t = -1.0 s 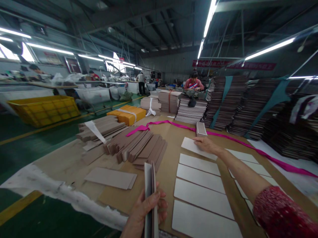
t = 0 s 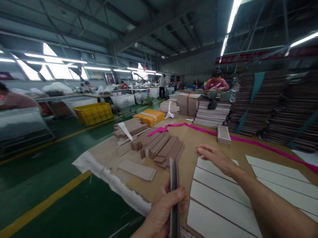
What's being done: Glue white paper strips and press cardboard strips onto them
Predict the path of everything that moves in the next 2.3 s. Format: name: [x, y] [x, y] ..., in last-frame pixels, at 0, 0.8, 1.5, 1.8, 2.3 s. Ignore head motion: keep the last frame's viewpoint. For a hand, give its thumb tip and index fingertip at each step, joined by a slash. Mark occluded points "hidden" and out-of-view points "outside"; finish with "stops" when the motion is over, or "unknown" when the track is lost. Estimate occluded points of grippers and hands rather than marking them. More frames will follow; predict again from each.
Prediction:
stack of white-and-brown strips: [174, 197] [187, 202] [169, 199] [164, 191] [165, 185]
white strip with brown back: hidden hidden [210, 182] [221, 134] [215, 148]
left hand: [184, 189]/[177, 181] [199, 200]/[191, 180] [174, 185]/[176, 177] [170, 178]/[169, 172] [171, 178]/[170, 172]
right hand: [198, 151]/[194, 151] [191, 182]/[187, 182] [212, 155]/[209, 158] [225, 136]/[221, 137] [205, 147]/[207, 147]

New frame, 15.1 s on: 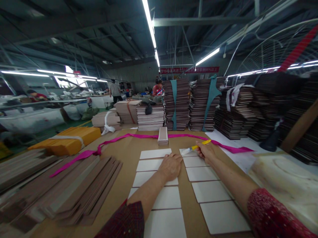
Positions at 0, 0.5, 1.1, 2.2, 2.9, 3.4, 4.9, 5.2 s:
yellow-handled glue brush: [196, 147] [208, 146] [222, 144] [208, 149] [202, 154] [217, 151] [215, 162] [210, 165]
left hand: [180, 163]/[184, 161] [180, 163]/[184, 160] [180, 163]/[184, 160] [180, 164]/[185, 162] [180, 166]/[185, 165] [180, 166]/[185, 165] [184, 186]/[192, 183] [185, 187]/[192, 185]
right hand: [196, 142]/[196, 146] [208, 141]/[208, 145] [219, 139]/[220, 146] [207, 143]/[210, 149] [202, 148]/[202, 154] [213, 147]/[216, 151] [213, 156]/[214, 164] [209, 158]/[209, 164]

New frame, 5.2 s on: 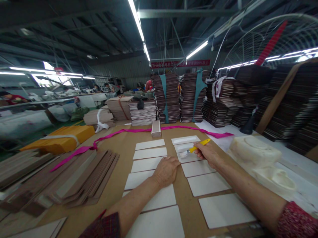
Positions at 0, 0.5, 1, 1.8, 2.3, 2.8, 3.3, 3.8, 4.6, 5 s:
yellow-handled glue brush: [195, 148] [204, 145] [218, 143] [208, 156] [204, 160] [221, 155] [235, 153] [234, 170] [221, 174] [237, 170]
left hand: [175, 168]/[181, 166] [175, 168]/[181, 166] [175, 167]/[181, 166] [178, 181]/[185, 179] [181, 185]/[189, 182] [181, 184]/[188, 181] [180, 183]/[188, 181] [195, 220]/[205, 210] [196, 218]/[202, 210] [196, 217]/[203, 210]
right hand: [194, 143]/[194, 148] [200, 142]/[202, 147] [214, 139]/[218, 146] [207, 151]/[206, 156] [202, 155]/[203, 162] [217, 151]/[220, 159] [231, 149]/[235, 159] [231, 164]/[233, 169] [217, 168]/[220, 176] [233, 165]/[235, 171]

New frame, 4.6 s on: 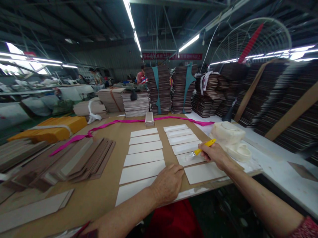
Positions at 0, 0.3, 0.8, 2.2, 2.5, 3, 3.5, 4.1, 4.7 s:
yellow-handled glue brush: [201, 149] [214, 146] [223, 144] [216, 165] [232, 162] [248, 159] [214, 144] [146, 126] [142, 128]
left hand: [181, 179]/[186, 175] [181, 179]/[186, 175] [180, 179]/[188, 176] [185, 194]/[192, 187] [185, 193]/[192, 186] [184, 192]/[192, 186] [153, 166]/[159, 161] [128, 149]/[132, 142] [130, 148]/[133, 141]
right hand: [199, 145]/[201, 151] [210, 143]/[212, 148] [221, 140]/[224, 146] [212, 159]/[216, 165] [229, 156]/[231, 162] [243, 154]/[247, 160] [210, 140]/[210, 141] [145, 124]/[145, 126] [141, 124]/[141, 127]

